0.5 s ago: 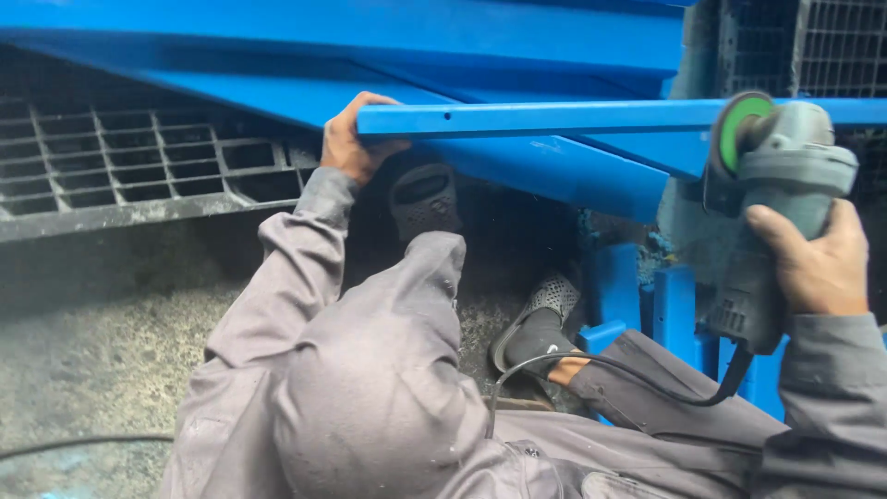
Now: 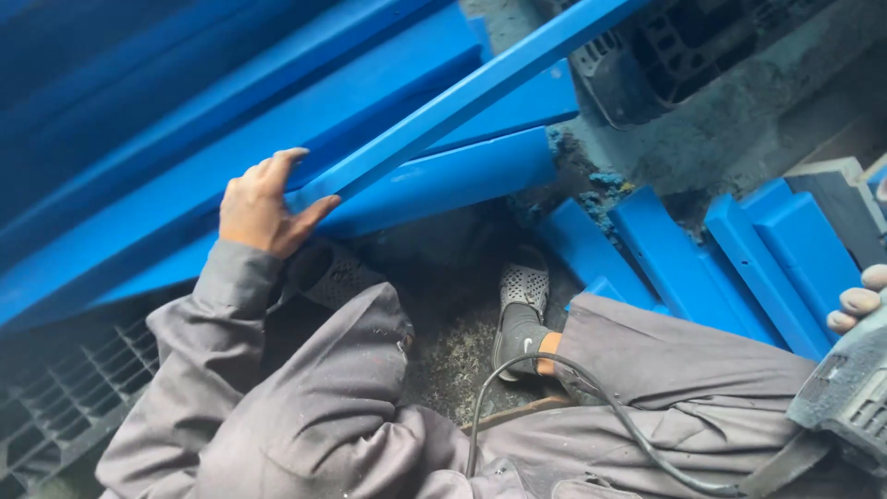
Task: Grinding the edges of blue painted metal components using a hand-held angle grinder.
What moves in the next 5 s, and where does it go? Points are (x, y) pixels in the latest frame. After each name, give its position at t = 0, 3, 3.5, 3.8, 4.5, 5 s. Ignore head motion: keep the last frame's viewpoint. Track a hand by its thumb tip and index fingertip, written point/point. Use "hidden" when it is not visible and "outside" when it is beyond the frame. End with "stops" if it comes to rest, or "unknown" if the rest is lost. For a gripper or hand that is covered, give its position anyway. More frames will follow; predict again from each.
angle grinder with green disc: (848, 388) hidden hidden hidden (661, 156) (640, 139)
long blue bar: (464, 100) (328, 189) (332, 187) (347, 175) (415, 168) (389, 189)
left hand: (335, 197)/(301, 151) (363, 203)/(331, 126) (380, 212)/(348, 138) (377, 198)/(356, 121) (420, 202)/(410, 174) (399, 214)/(384, 190)

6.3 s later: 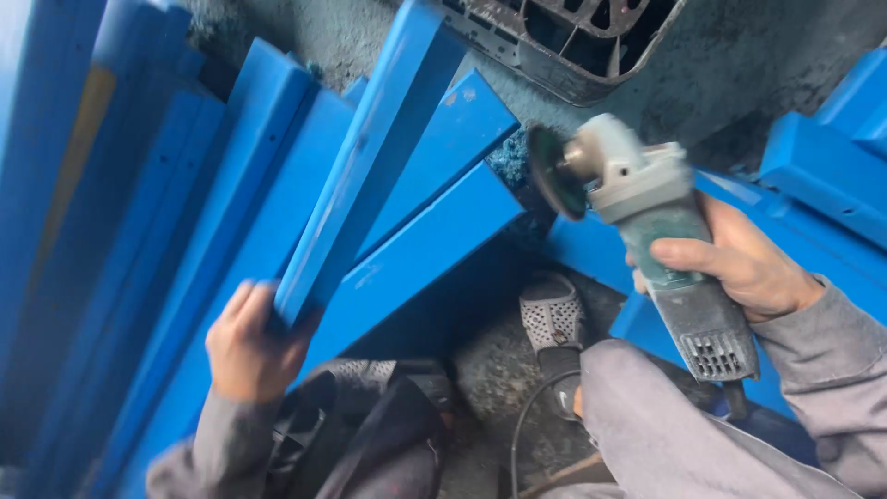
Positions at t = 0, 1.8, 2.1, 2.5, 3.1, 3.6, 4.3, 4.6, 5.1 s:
angle grinder with green disc: (658, 236) outside (496, 23) (419, 194) (270, 436) (407, 161) (275, 425) (251, 490) (246, 494)
long blue bar: (305, 277) (310, 255) (314, 263) (361, 248) (331, 307) (324, 304) (301, 359) (294, 391) (284, 388)
left hand: (322, 307)/(292, 297) (317, 284)/(283, 289) (307, 311)/(276, 310) (272, 442)/(256, 444) (281, 440)/(266, 440) (285, 440)/(267, 441) (295, 428)/(266, 437) (291, 436)/(273, 438) (293, 437)/(271, 444)
right hand: (656, 251)/(627, 204) outside (493, 69)/outside (422, 225)/(416, 165) (296, 453)/(267, 409) (409, 203)/(406, 139) (292, 451)/(264, 402) outside/(238, 468) outside/(238, 474)

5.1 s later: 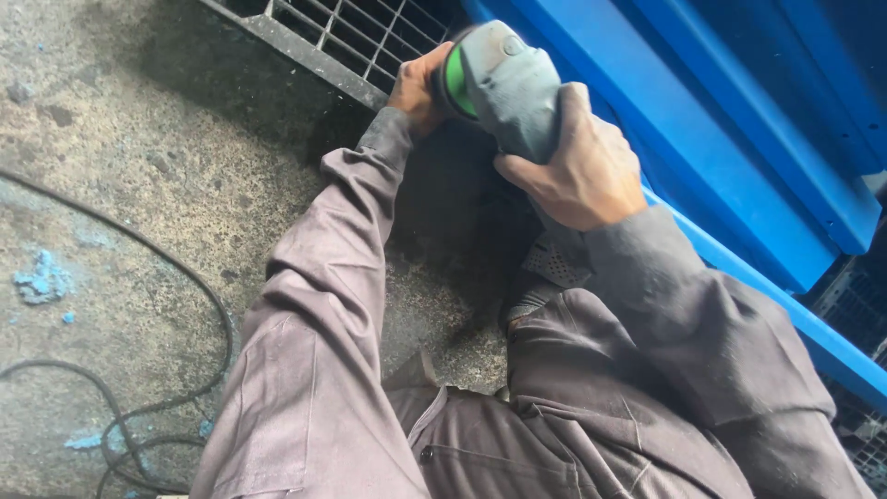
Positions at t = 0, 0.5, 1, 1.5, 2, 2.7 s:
angle grinder with green disc: (524, 111) (816, 437) outside outside outside outside
long blue bar: (686, 236) (714, 263) (768, 295) (743, 337) (723, 373) outside
left hand: (478, 103)/(474, 61) (522, 109)/(534, 57) (710, 198)/(719, 152) unknown
right hand: (508, 169)/(572, 114) (783, 439)/(830, 442) outside outside outside outside

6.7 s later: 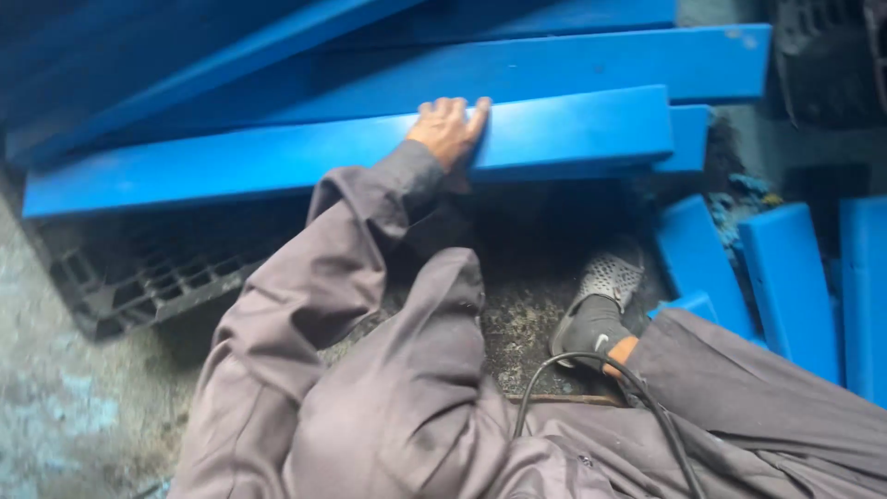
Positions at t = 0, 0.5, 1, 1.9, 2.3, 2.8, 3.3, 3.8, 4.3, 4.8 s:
angle grinder with green disc: hidden (858, 248) (848, 269) (862, 236) outside (848, 192) (641, 201) (564, 178) (801, 193) (538, 168)
long blue bar with white scuffs: (360, 150) (445, 140) (510, 184) (402, 135) (366, 170) (381, 191) (378, 160) (395, 150) (395, 150) (384, 147)
left hand: (461, 193)/(483, 102) (489, 167)/(484, 137) (516, 203)/(515, 167) (418, 155)/(395, 128) (415, 181)/(409, 143) (432, 188)/(421, 167) (426, 170)/(408, 148) (431, 167)/(409, 143) (428, 167)/(404, 142) (427, 163)/(400, 140)

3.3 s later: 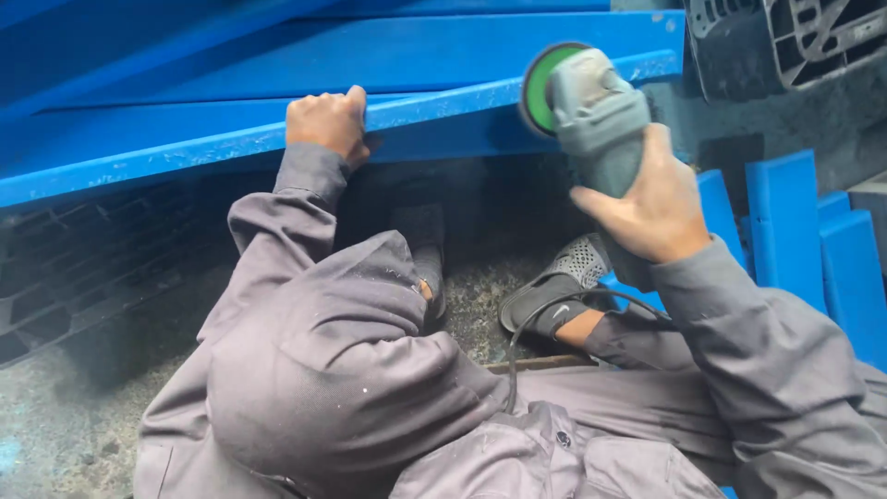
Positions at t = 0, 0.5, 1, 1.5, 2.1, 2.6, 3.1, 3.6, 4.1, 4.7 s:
angle grinder with green disc: (607, 152) (528, 134) (752, 134) (501, 124) (674, 125) (802, 132) outside outside (856, 206) outside
long blue bar with white scuffs: (319, 136) (337, 123) (338, 122) (324, 119) (339, 119) (348, 117) (475, 84) (423, 92) (442, 89) (483, 72)
left hand: (375, 145)/(352, 120) (380, 141)/(352, 114) (376, 140)/(347, 113) (375, 136)/(343, 110) (380, 136)/(350, 109) (388, 133)/(360, 106) (515, 97)/(504, 69) (445, 93)/(446, 55) (315, 166)/(274, 146) (358, 151)/(330, 118)
right hand: (579, 194)/(636, 146) (524, 180)/(571, 117) (707, 153)/(786, 127) (501, 172)/(547, 107) (634, 156)/(706, 117) (758, 146)/(834, 133) outside (868, 241)/outside (816, 222)/(863, 187) (843, 57)/outside

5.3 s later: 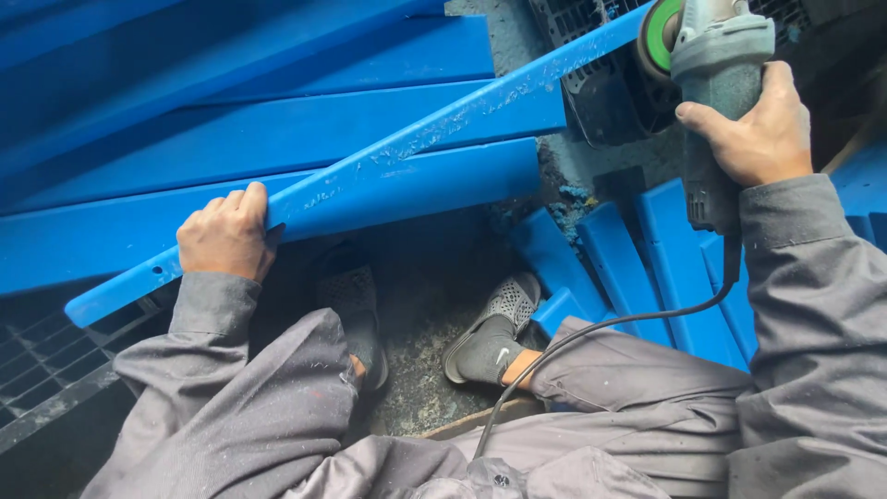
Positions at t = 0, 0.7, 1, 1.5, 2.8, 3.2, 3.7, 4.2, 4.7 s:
angle grinder with green disc: (718, 97) (423, 201) (444, 180) (711, 87) (705, 80) (632, 152) (572, 135) (464, 177) (220, 260)
long blue bar with white scuffs: (395, 152) (418, 133) (407, 144) (408, 150) (414, 134) (448, 132) (454, 92) (437, 103) (403, 129)
left hand: (280, 228)/(256, 209) (267, 243)/(244, 221) (266, 244)/(241, 228) (267, 241)/(241, 226) (196, 266)/(174, 259) (171, 283)/(151, 265) (242, 239)/(192, 224) (240, 232)/(198, 216) (228, 223)/(203, 211)
right hand: (687, 117)/(742, 89) (426, 244)/(449, 167) (450, 231)/(470, 156) (685, 109)/(739, 85) (673, 96)/(728, 70) (604, 174)/(647, 126) (552, 163)/(597, 117) (448, 211)/(480, 146) (253, 303)/(244, 219)

